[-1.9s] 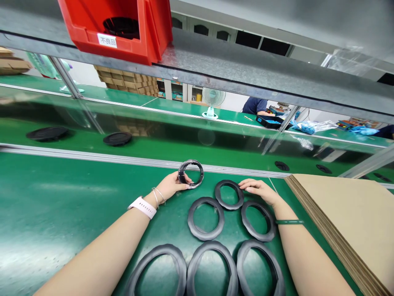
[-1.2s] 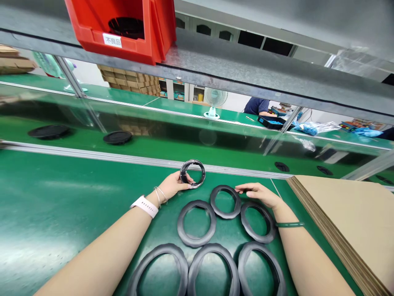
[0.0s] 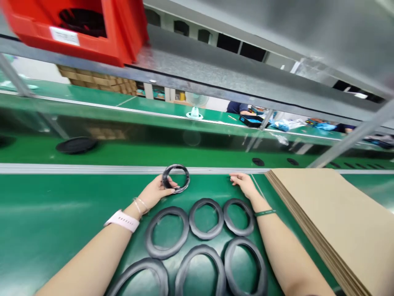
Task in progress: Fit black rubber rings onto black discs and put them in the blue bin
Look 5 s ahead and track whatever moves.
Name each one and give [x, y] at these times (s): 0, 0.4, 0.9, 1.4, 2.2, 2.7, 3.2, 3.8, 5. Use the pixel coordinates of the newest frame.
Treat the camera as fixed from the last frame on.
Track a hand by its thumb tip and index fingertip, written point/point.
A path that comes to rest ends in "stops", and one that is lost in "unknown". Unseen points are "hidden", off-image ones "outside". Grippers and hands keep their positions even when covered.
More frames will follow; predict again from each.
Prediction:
black rubber ring: [176, 178] [184, 174] [189, 178] [191, 180] stops
black plastic disc: [258, 162] [259, 160] [246, 160] [231, 158] [205, 159] [205, 165] stops
left hand: [177, 191]/[172, 182] [185, 186]/[178, 179] [188, 189]/[182, 180] [190, 192]/[185, 184] [191, 194]/[190, 179] [191, 193]/[188, 176] [191, 193]/[188, 178] [191, 194]/[188, 179] [191, 193]/[187, 173]
right hand: [232, 178]/[230, 176] [252, 166]/[250, 160] [248, 161]/[248, 160] [233, 156]/[232, 156] [197, 178]/[195, 178] [196, 180]/[194, 182] [196, 181]/[194, 183] [193, 182]/[195, 184] [199, 170]/[199, 164]

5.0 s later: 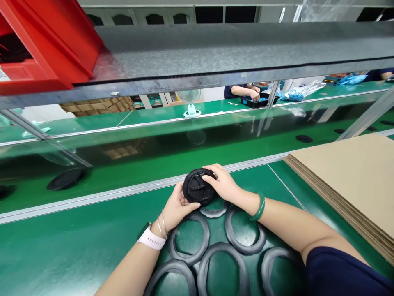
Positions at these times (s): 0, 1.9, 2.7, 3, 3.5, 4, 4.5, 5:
black rubber ring: [199, 187] [201, 196] [198, 193] [199, 193] [139, 171] [146, 165] stops
black plastic disc: [199, 186] [201, 194] [198, 192] [199, 192] [139, 170] [146, 165] stops
left hand: [200, 204]/[192, 182] [200, 201]/[194, 184] [198, 194]/[195, 183] [198, 194]/[195, 184] [153, 179]/[145, 169] [156, 183]/[153, 178] [192, 200]/[200, 193] [192, 201]/[201, 194]
right hand: [204, 177]/[202, 170] [202, 191]/[205, 180] [198, 196]/[199, 179] [199, 196]/[201, 181] [218, 160]/[222, 156] [221, 163]/[222, 159] [220, 163]/[220, 160] [226, 168]/[226, 166]

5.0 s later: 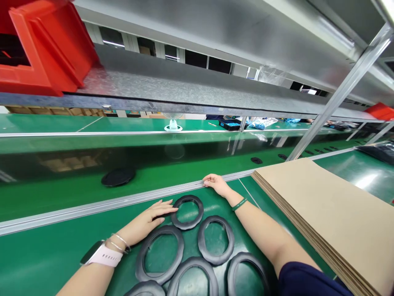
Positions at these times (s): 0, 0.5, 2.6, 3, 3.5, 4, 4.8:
black rubber ring: [187, 212] [188, 209] hidden hidden hidden [182, 199] [178, 201]

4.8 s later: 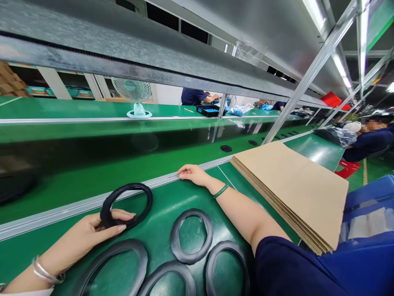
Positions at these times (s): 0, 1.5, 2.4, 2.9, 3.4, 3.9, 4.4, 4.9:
left hand: [127, 224]/[132, 217] [125, 224]/[129, 215] [126, 223]/[130, 214] [127, 223]/[130, 215] [127, 221]/[125, 211] stops

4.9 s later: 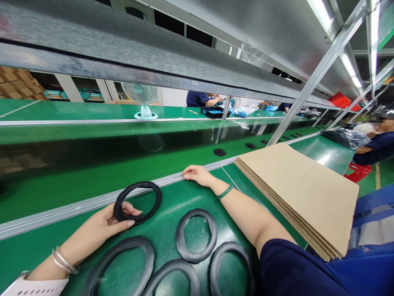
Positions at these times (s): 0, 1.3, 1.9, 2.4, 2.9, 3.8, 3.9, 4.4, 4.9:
black rubber ring: [138, 204] [138, 204] [138, 203] [145, 207] [148, 202] [143, 201] stops
black plastic disc: [219, 152] [219, 152] [219, 152] [209, 153] [197, 157] hidden hidden [85, 212] [99, 207]
left hand: [137, 219]/[134, 210] [137, 218]/[134, 209] [137, 218]/[132, 207] [141, 222]/[140, 216] [147, 220]/[139, 213] [147, 219]/[142, 195] [147, 219]/[142, 196] stops
right hand: [183, 178]/[183, 174] [183, 178]/[183, 174] [188, 170]/[187, 169] [214, 155]/[212, 151] [203, 156]/[203, 155] [146, 202]/[145, 202] stops

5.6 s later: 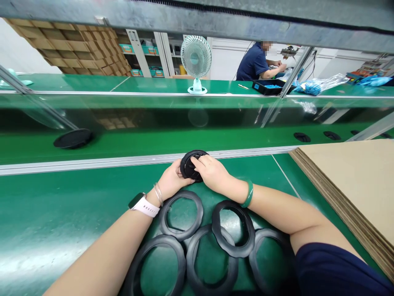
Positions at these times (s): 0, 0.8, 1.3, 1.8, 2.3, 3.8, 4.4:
black rubber ring: [195, 166] [192, 165] [195, 168] [194, 169] [194, 168] hidden [203, 137]
black plastic disc: [195, 166] [193, 165] [195, 167] [194, 168] [194, 167] hidden [203, 136]
black rubber ring: [182, 215] [182, 215] [182, 215] [182, 215] [182, 215] hidden [174, 166]
left hand: [197, 181]/[190, 163] [196, 180]/[189, 161] [195, 173]/[192, 159] [193, 169]/[191, 159] [192, 167]/[188, 159] unknown
right hand: [196, 167]/[190, 159] [196, 163]/[193, 157] [199, 160]/[202, 158] [199, 160]/[201, 159] [193, 169]/[198, 157] unknown

